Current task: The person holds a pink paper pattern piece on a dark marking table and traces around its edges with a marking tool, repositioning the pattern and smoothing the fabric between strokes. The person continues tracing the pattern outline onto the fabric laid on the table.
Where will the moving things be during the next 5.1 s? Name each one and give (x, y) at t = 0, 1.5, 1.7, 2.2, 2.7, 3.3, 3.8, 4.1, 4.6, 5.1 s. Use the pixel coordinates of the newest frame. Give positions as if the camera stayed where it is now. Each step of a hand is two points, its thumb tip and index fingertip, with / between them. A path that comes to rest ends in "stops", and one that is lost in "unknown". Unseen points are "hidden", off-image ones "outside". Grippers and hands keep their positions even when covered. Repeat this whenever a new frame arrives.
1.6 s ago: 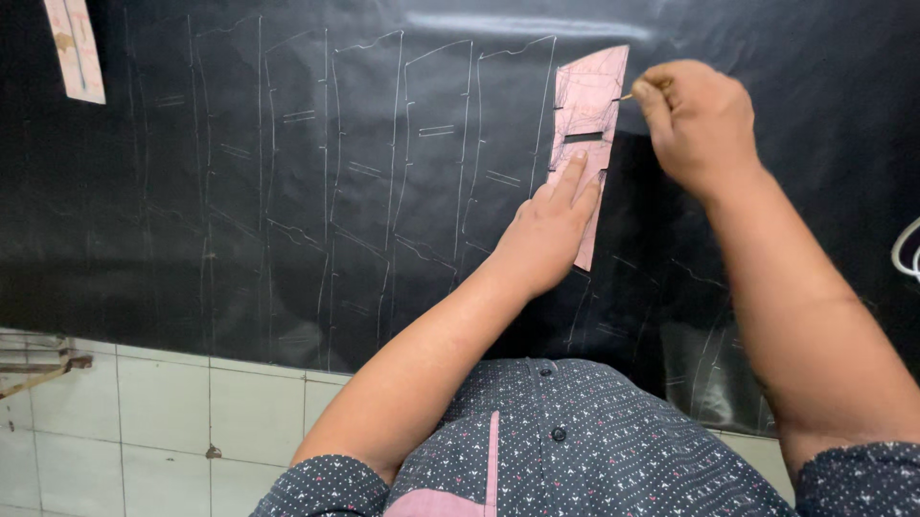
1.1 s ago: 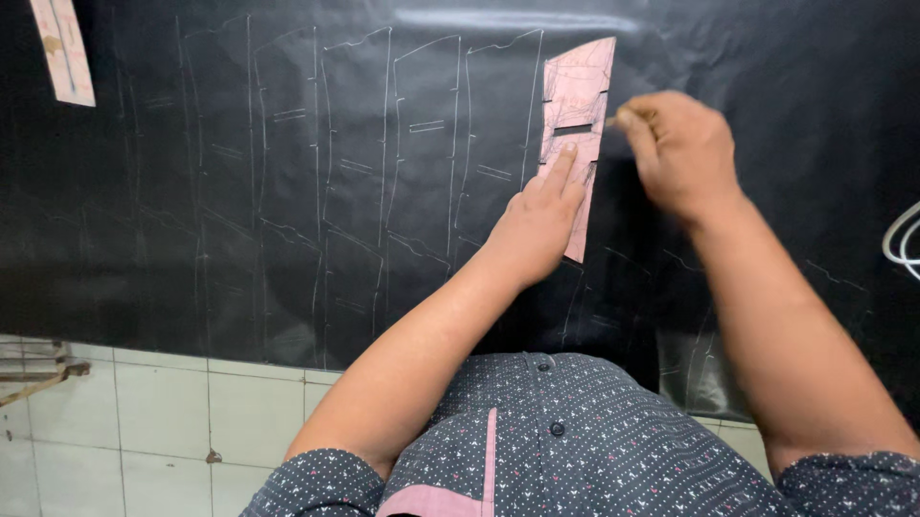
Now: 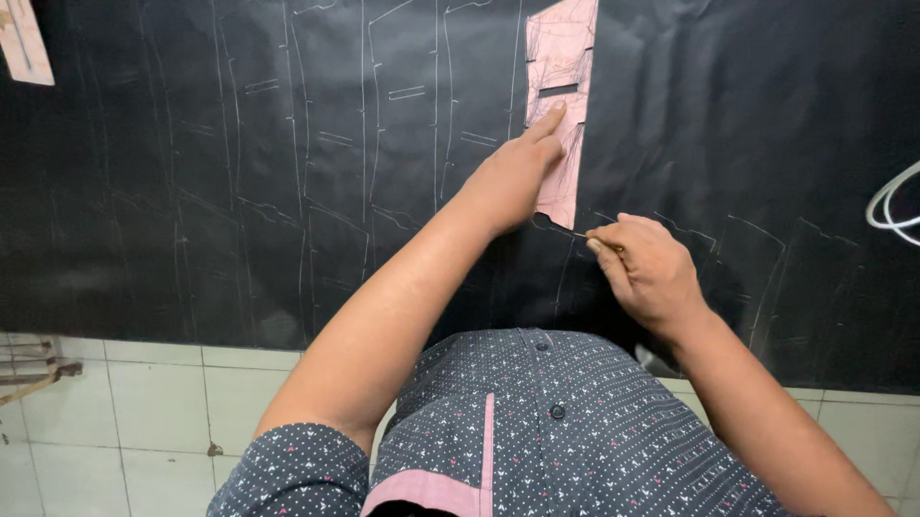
pink paper pattern piece with slot: (558, 108) (558, 108) (558, 108) (558, 108) (558, 108) (558, 108) (558, 108) (558, 108) (553, 108) (670, 113)
thin gold marking pen: (598, 240) (605, 100) (576, 85) (576, 85) (597, 114) (595, 93) (571, 85) (594, 79) hidden hidden
left hand: (537, 178)/(556, 157) (523, 188)/(553, 153) (524, 187)/(553, 154) (527, 184)/(554, 152) (520, 190)/(527, 129) (520, 187)/(526, 129) (520, 186)/(526, 128) (520, 185)/(525, 128) (521, 182)/(524, 121) (526, 171)/(520, 114)
right hand: (592, 242)/(593, 235) (593, 101)/(594, 95) (575, 84)/(575, 80) (577, 80)/(584, 79) (588, 122)/(586, 98) (599, 77)/(590, 74) (567, 85)/(566, 78) (597, 77)/(598, 79) (576, 111)/(566, 110) (686, 119)/(685, 109)

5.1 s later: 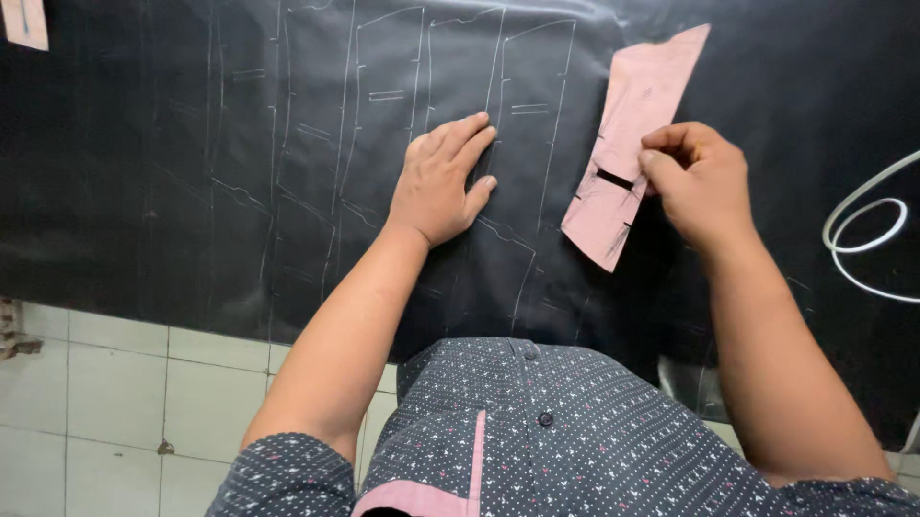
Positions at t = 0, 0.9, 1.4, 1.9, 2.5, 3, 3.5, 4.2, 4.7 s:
pink paper pattern piece with slot: (631, 141) (604, 133) (601, 133) (600, 134) (601, 134) (602, 134) stops
thin gold marking pen: hidden (660, 186) (656, 178) (657, 183) (657, 183) (656, 183) hidden hidden (572, 153)
left hand: (493, 184)/(491, 128) (556, 192)/(573, 126) (552, 192)/(572, 126) (554, 194)/(572, 127) (553, 194)/(573, 129) (556, 191)/(579, 132) (605, 230)/(600, 195) (612, 250)/(618, 224) (605, 232)/(604, 194)
right hand: (646, 148)/(646, 139) (623, 191)/(632, 149) (619, 191)/(628, 148) (619, 192)/(631, 148) (619, 193)/(629, 150) (619, 193)/(631, 149) (606, 146)/(598, 144) (565, 191)/(564, 182) (571, 166)/(576, 161)

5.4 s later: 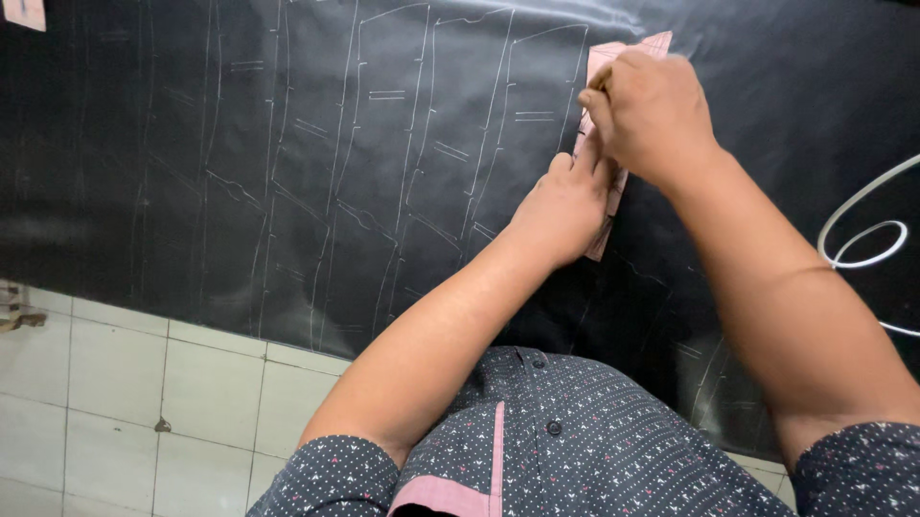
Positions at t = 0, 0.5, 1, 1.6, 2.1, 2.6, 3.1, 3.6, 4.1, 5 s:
thin gold marking pen: (597, 83) (621, 28) (700, 14) (663, 149) (639, 203) (635, 228) (609, 267) (626, 192) (625, 174) (626, 180)
left hand: (594, 199)/(606, 151) (589, 192)/(604, 142) (590, 197)/(617, 146) (590, 196)/(613, 160) (583, 198)/(606, 168) (572, 205)/(602, 168) (575, 212)/(610, 146) (571, 212)/(618, 102) (572, 213)/(618, 105) (563, 208)/(604, 110)
right hand: (583, 94)/(602, 97) (627, 28)/(633, 28) (701, 18)/(700, 16) (657, 145)/(662, 148) (644, 205)/(646, 199) (637, 240)/(637, 234) (608, 277)/(610, 265) (618, 202)/(617, 198) (619, 171)/(616, 170) (626, 180)/(628, 180)

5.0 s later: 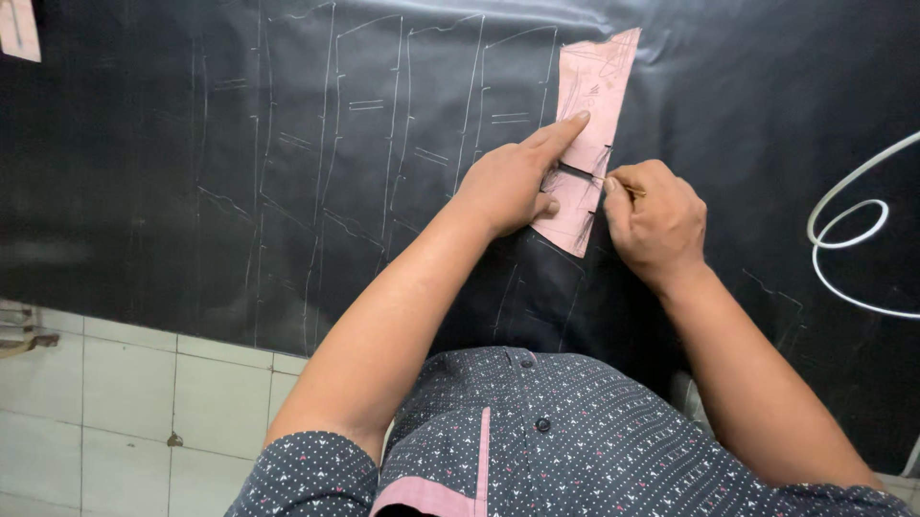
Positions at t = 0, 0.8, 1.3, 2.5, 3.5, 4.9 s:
pink paper pattern piece with slot: (585, 139) (585, 139) (585, 139) (602, 152) (655, 184) (667, 157)
thin gold marking pen: (608, 180) hidden hidden (709, 308) (699, 208) (705, 195)
left hand: (549, 210)/(583, 110) (504, 305)/(508, 272) (503, 308)/(507, 275) (591, 231)/(544, 173) (605, 167)/(625, 122) (612, 206)/(632, 144)
right hand: (608, 179)/(610, 179) outside outside (689, 324)/(692, 318) (673, 221)/(667, 220) (686, 207)/(676, 192)

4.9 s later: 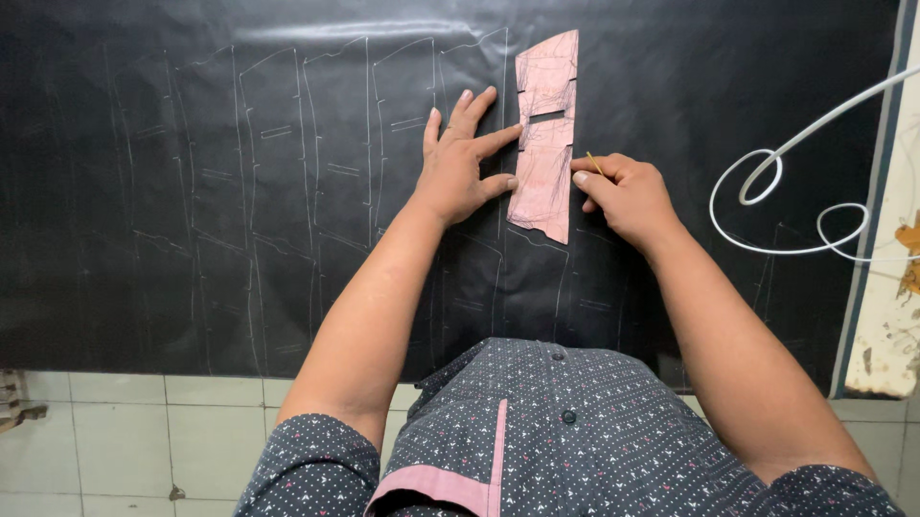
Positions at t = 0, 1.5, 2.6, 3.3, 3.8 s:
thin gold marking pen: (595, 165) (594, 170) (593, 177) (594, 178) (563, 132)
right hand: (580, 178)/(572, 166) (578, 181)/(571, 167) (577, 189)/(565, 165) (578, 190)/(569, 168) (562, 149)/(557, 143)

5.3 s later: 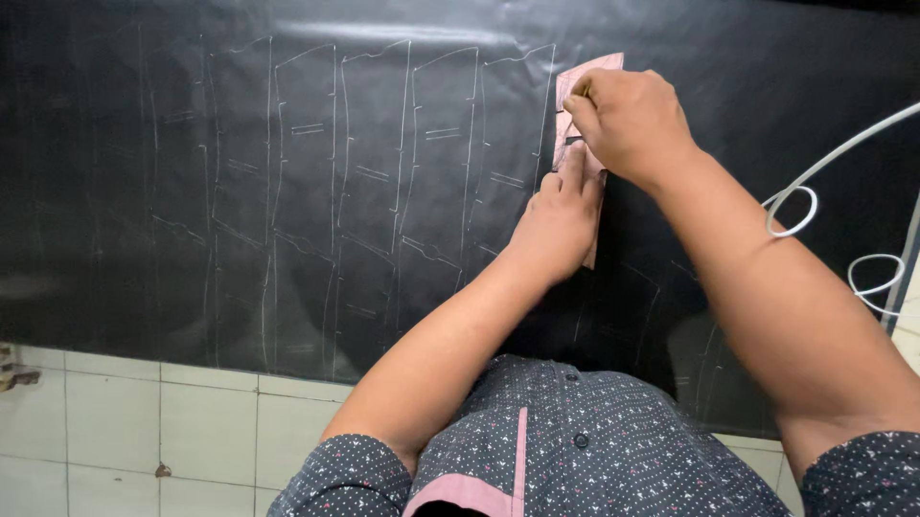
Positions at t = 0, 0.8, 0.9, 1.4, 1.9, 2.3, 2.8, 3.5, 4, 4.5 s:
thin gold marking pen: (578, 98) (569, 117) (567, 123) (582, 90) (580, 48) (644, 38) (637, 91) (632, 175) (616, 285) (574, 260)
left hand: (590, 208)/(595, 171) (593, 208)/(591, 171) (593, 210)/(591, 170) (589, 208)/(592, 165) (588, 211)/(592, 175) (584, 213)/(590, 171) (583, 211)/(591, 170) (566, 215)/(585, 178) (558, 234)/(569, 184) (561, 231)/(572, 186)
right hand: (566, 99)/(577, 103) (557, 128)/(564, 131) (553, 133)/(559, 133) (570, 84)/(576, 85) (573, 50)/(579, 52) (648, 36)/(650, 38) (635, 85)/(637, 89) (632, 178)/(632, 174) (615, 289)/(616, 282) (569, 266)/(574, 259)

